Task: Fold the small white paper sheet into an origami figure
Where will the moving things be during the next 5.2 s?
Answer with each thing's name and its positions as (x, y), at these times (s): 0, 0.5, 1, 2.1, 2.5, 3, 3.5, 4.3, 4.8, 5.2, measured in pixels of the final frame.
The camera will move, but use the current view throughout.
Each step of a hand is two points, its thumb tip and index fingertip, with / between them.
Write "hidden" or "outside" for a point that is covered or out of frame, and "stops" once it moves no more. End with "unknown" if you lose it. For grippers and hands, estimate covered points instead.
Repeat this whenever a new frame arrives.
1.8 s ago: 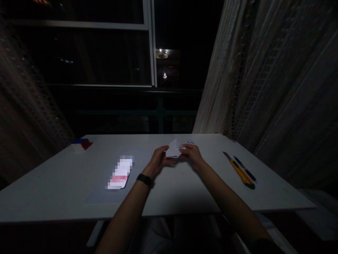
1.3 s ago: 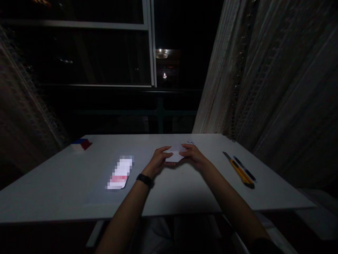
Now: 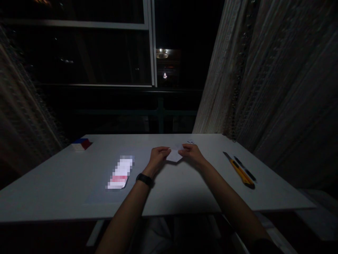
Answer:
small white folded paper: (174, 155) (174, 154) (174, 155) (176, 155) (177, 155) (176, 155) (175, 154) (173, 148) (174, 149) (174, 151)
right hand: (179, 152)/(178, 148) (183, 153)/(179, 149) (181, 155)/(178, 150) (181, 153)/(180, 150) (179, 151)/(178, 146) (179, 151)/(177, 142) (181, 150)/(178, 141) (178, 148)/(178, 141) (176, 149)/(179, 145) (175, 149)/(178, 154)

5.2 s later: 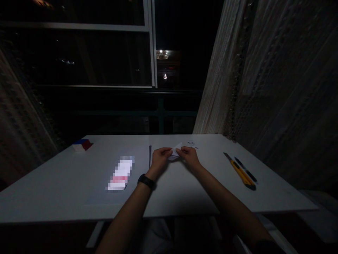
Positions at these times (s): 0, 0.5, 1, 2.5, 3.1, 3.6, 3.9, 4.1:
right hand: (176, 150)/(179, 155) (176, 151)/(175, 150) (176, 152)/(176, 147) (177, 150)/(176, 151) (175, 152)/(176, 156) stops

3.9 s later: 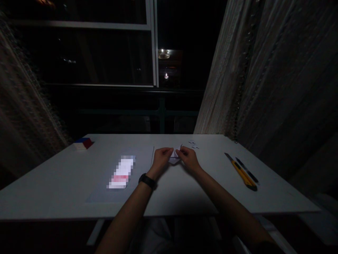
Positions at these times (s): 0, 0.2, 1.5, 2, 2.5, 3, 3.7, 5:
left hand: (174, 150)/(174, 151) (176, 153)/(175, 150) (174, 150)/(171, 145) (174, 153)/(174, 149) (176, 154)/(177, 150) (175, 154)/(176, 150) (178, 154)/(176, 154) (177, 152)/(175, 149)
right hand: (177, 151)/(178, 156) (177, 151)/(177, 154) (177, 150)/(173, 149) (177, 152)/(181, 144) (179, 154)/(177, 148) (183, 154)/(179, 151) (181, 151)/(177, 147) (178, 151)/(179, 150)

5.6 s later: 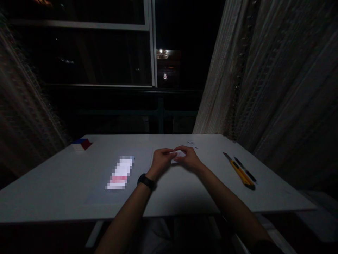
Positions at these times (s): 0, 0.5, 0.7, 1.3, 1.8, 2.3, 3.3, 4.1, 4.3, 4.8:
left hand: (177, 154)/(175, 152) (176, 153)/(174, 151) (175, 152)/(173, 152) (177, 154)/(175, 153) (176, 153)/(175, 153) (175, 152)/(175, 152) (172, 149)/(173, 151) stops
right hand: (174, 159)/(174, 152) (174, 156)/(178, 156) (174, 157)/(177, 156) (177, 151)/(178, 154) (177, 152)/(179, 154) (177, 151)/(178, 153) (180, 147)/(179, 148) (181, 148)/(180, 145) stops

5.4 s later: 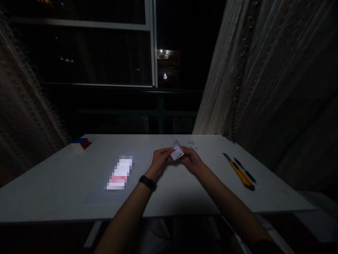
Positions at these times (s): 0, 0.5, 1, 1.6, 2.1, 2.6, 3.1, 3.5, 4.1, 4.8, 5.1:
small white folded paper: (177, 151) (176, 154) (175, 155) (174, 155) (175, 156) (175, 159) stops
left hand: (174, 149)/(175, 149) (174, 153)/(174, 150) (174, 155)/(175, 150) (174, 154)/(174, 150) (175, 156)/(175, 151) (176, 157)/(176, 152) stops
right hand: (181, 150)/(178, 148) (179, 151)/(177, 147) (179, 151)/(176, 148) (177, 154)/(175, 148) (178, 157)/(175, 149) (179, 155)/(176, 149) stops

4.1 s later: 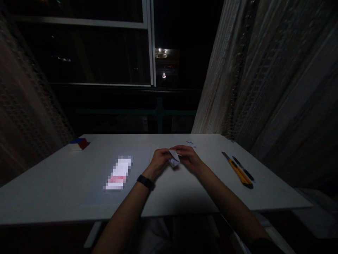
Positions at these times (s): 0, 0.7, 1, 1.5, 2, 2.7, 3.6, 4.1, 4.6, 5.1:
small white folded paper: (174, 158) (174, 159) (174, 159) (173, 159) (174, 160) (173, 159) (169, 153) (174, 153) (176, 155) (173, 152)
left hand: (175, 157)/(175, 153) (175, 157)/(175, 153) (175, 158)/(176, 155) (176, 157)/(176, 153) (175, 157)/(174, 150) (171, 152)/(172, 149) (169, 147)/(168, 147) (173, 150)/(172, 149) (176, 152)/(175, 152) (173, 149)/(171, 149)

